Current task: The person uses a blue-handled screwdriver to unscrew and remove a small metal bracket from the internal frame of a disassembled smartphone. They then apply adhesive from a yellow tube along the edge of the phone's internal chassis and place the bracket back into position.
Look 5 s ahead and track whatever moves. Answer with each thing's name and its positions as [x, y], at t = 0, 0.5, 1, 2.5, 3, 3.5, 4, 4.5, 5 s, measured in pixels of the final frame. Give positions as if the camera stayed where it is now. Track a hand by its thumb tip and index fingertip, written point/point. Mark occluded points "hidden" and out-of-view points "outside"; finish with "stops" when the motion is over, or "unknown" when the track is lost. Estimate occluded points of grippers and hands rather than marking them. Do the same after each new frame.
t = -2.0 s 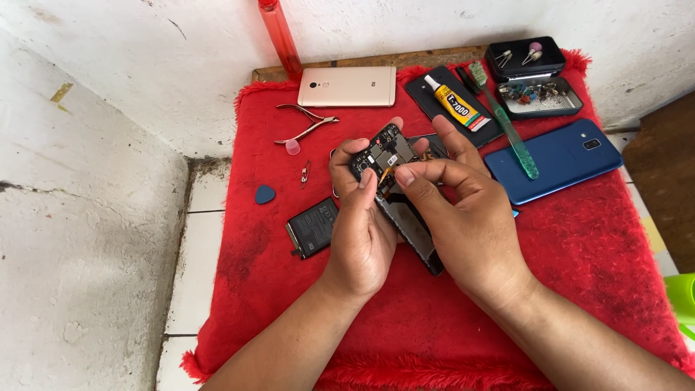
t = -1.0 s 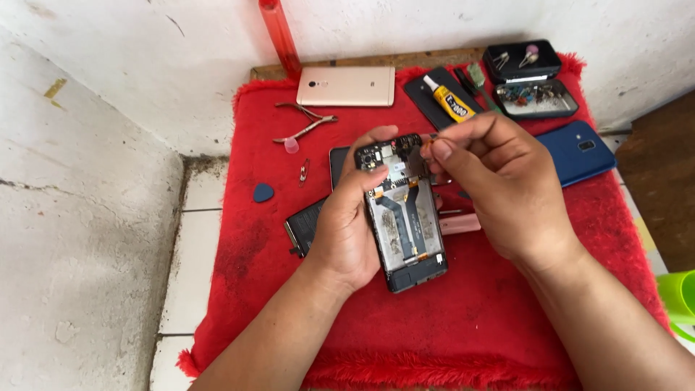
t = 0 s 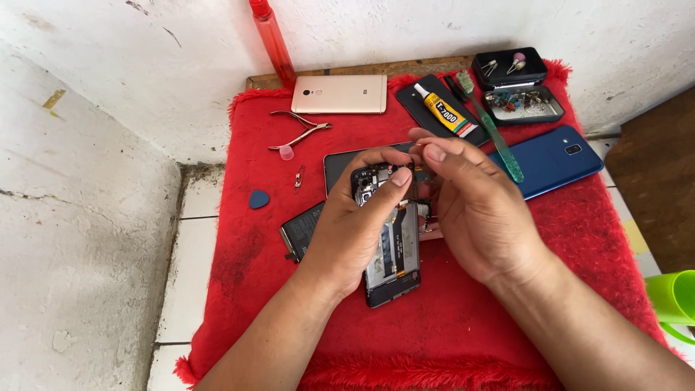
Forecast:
disassembled smartphone chassis: [388, 234] [383, 238] [373, 242] [415, 188] [415, 188] [409, 189] [407, 189] [407, 191] [412, 189]
small orange flex cable: [413, 156] [410, 161] [402, 170] [408, 152] [408, 152] [399, 161] [403, 157] stops
left hand: [406, 174]/[406, 162] [403, 177]/[404, 173] [401, 175]/[399, 181] [391, 176]/[396, 135] [395, 181]/[389, 137] [390, 178]/[378, 141] [386, 177]/[375, 137] [387, 179]/[374, 138] [395, 184]/[383, 141]
right hand: [432, 152]/[428, 147] [414, 168]/[411, 167] [406, 179]/[403, 171] [407, 163]/[406, 161] [410, 163]/[412, 162] [401, 171]/[405, 174] [402, 170]/[404, 170] [401, 169]/[402, 170] [404, 168]/[414, 173]

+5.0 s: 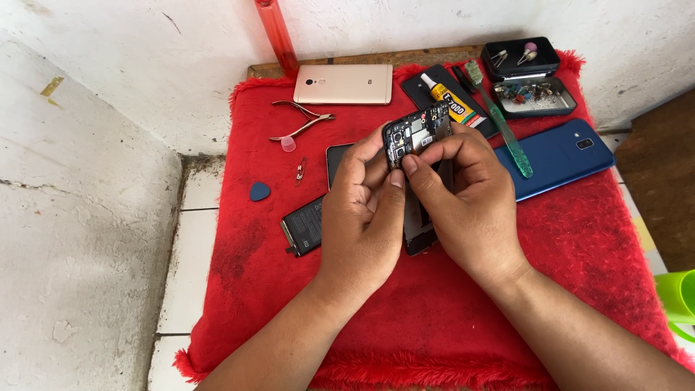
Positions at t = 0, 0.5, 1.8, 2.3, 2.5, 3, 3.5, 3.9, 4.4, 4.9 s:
left hand: [400, 176]/[388, 132] [398, 171]/[386, 127] [398, 176]/[385, 114] stops
right hand: [410, 161]/[420, 165] [413, 163]/[462, 132] [414, 159]/[421, 123] [411, 161]/[421, 129] [412, 160]/[422, 128] [410, 163]/[420, 133] [413, 155]/[422, 124] [411, 160]/[420, 127] [410, 161]/[420, 132] [411, 161]/[422, 138]

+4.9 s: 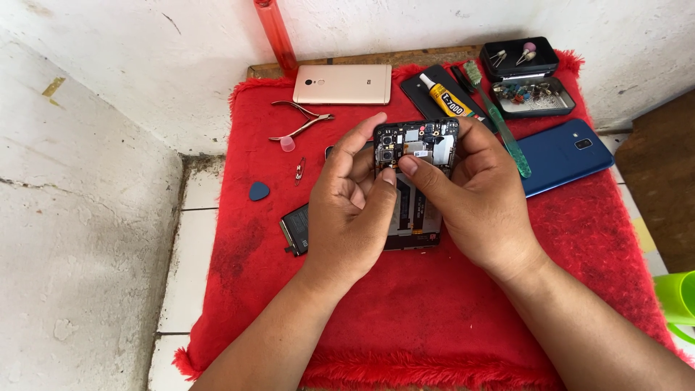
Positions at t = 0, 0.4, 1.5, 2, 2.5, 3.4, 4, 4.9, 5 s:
disassembled smartphone chassis: [413, 187] [412, 186] [411, 197] [410, 197] [410, 207] [288, 152] [287, 165] [325, 183] [346, 195]
small metal bracket: hidden hidden hidden hidden hidden [385, 201] [385, 201] [456, 153] [465, 145]
pink pen-shaped tool: hidden hidden hidden hidden hidden [416, 216] [415, 257] [414, 290] [414, 290]
left hand: [393, 172]/[380, 117] [389, 168]/[380, 117] [389, 168]/[384, 119] [387, 165]/[380, 122] [405, 174]/[398, 129] [265, 120]/[248, 82] [246, 118]/[284, 102] [241, 124]/[344, 109] [274, 134]/[369, 123]
right hand: [406, 160]/[418, 137] [404, 159]/[418, 140] [405, 162]/[411, 128] [402, 159]/[407, 137] [419, 146]/[423, 128] [515, 365]/[585, 372] [413, 280]/[408, 258] [449, 174]/[452, 129] [461, 168]/[478, 121]

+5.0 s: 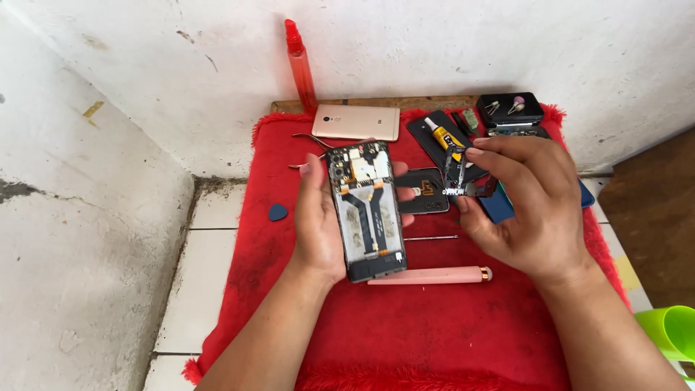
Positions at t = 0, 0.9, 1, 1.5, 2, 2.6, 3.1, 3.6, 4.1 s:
disassembled smartphone chassis: [366, 211] [407, 239] [408, 238] [296, 179] [327, 173] [385, 255] [404, 310] [394, 298] [394, 298]
small metal bracket: [465, 174] [413, 200] [417, 199] [405, 249] stops
pink pen-shaped tool: [430, 276] [430, 276] [430, 276] [430, 276] [420, 266] [441, 242] stops
yellow adhesive tube: [448, 140] [448, 140] [448, 140] [448, 140] [448, 140] [448, 155] [473, 143] [457, 193] [467, 197]
white adhesive tube cap: [429, 123] [429, 123] [429, 123] [429, 123] [429, 123] [427, 135] [440, 125] [432, 160] [421, 212]
left hand: [310, 158]/[387, 153] [359, 179]/[419, 169] [357, 178]/[422, 173] [210, 147]/[290, 123] [251, 151]/[278, 108] [383, 298]/[344, 218] [409, 378]/[382, 301] [429, 202]/[424, 176] [446, 215]/[438, 191]
right hand: [462, 191]/[476, 155] [409, 223]/[439, 183] [412, 221]/[445, 180] [409, 259]/[396, 205] [428, 284]/[424, 267] [467, 172]/[461, 143] [497, 151]/[493, 138] [475, 181]/[465, 173] [502, 159]/[466, 215]

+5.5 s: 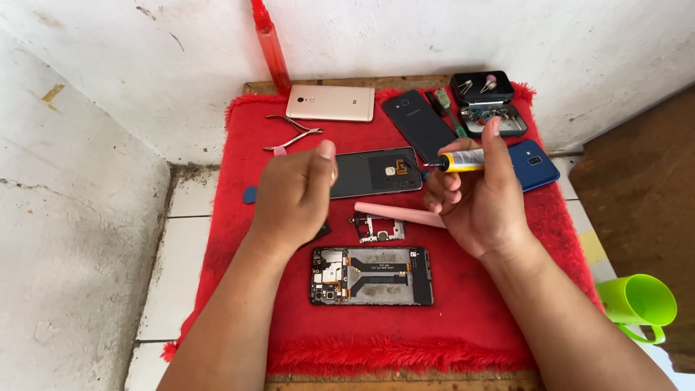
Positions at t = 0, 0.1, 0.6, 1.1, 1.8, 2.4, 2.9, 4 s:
disassembled smartphone chassis: [371, 276] [371, 276] [371, 276] [371, 276] [371, 276] [371, 276] [371, 276] [384, 229]
yellow adhesive tube: [465, 161] [464, 162] [461, 186] [457, 179] [478, 156] [459, 164] [395, 221] [432, 176]
white adhesive tube cap: [335, 165] [332, 164] [361, 173] hidden hidden [294, 189] stops
black phone battery: [323, 229] [323, 229] [323, 229] [309, 218] [381, 176] [363, 162] [314, 188] [303, 223]
left hand: [327, 149]/[326, 194] [321, 149]/[331, 189] [355, 179]/[361, 172] [314, 243]/[298, 210] [377, 213]/[379, 145] [336, 147]/[370, 122] [324, 176]/[310, 197] [282, 124]/[326, 157]
right hand: [495, 122]/[440, 154] [500, 124]/[441, 154] [482, 185]/[445, 165] [465, 194]/[437, 161] [486, 169]/[467, 139] [495, 141]/[427, 150] [377, 268]/[369, 228] [403, 237]/[420, 170]

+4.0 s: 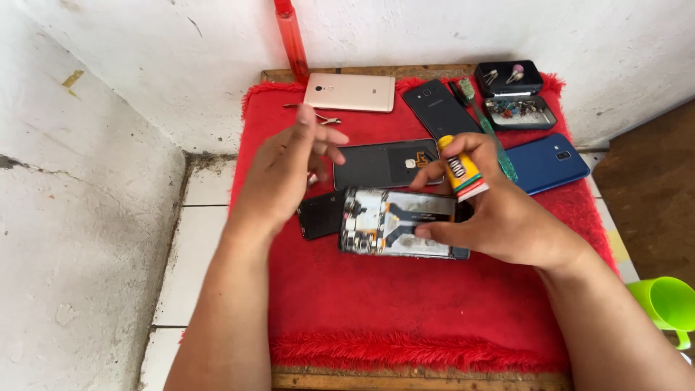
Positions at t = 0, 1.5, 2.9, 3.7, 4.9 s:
disassembled smartphone chassis: [404, 224] [389, 185] [415, 204] stops
yellow adhesive tube: [462, 169] [442, 207] [454, 182] stops
left hand: [305, 111]/[347, 148] [310, 158]/[401, 126] [345, 169]/[386, 142] [340, 164]/[388, 136] [337, 169]/[399, 144]
right hand: [424, 232]/[446, 162] [457, 192]/[412, 180] [480, 149]/[467, 193] [471, 154]/[466, 184] [478, 156]/[470, 186]

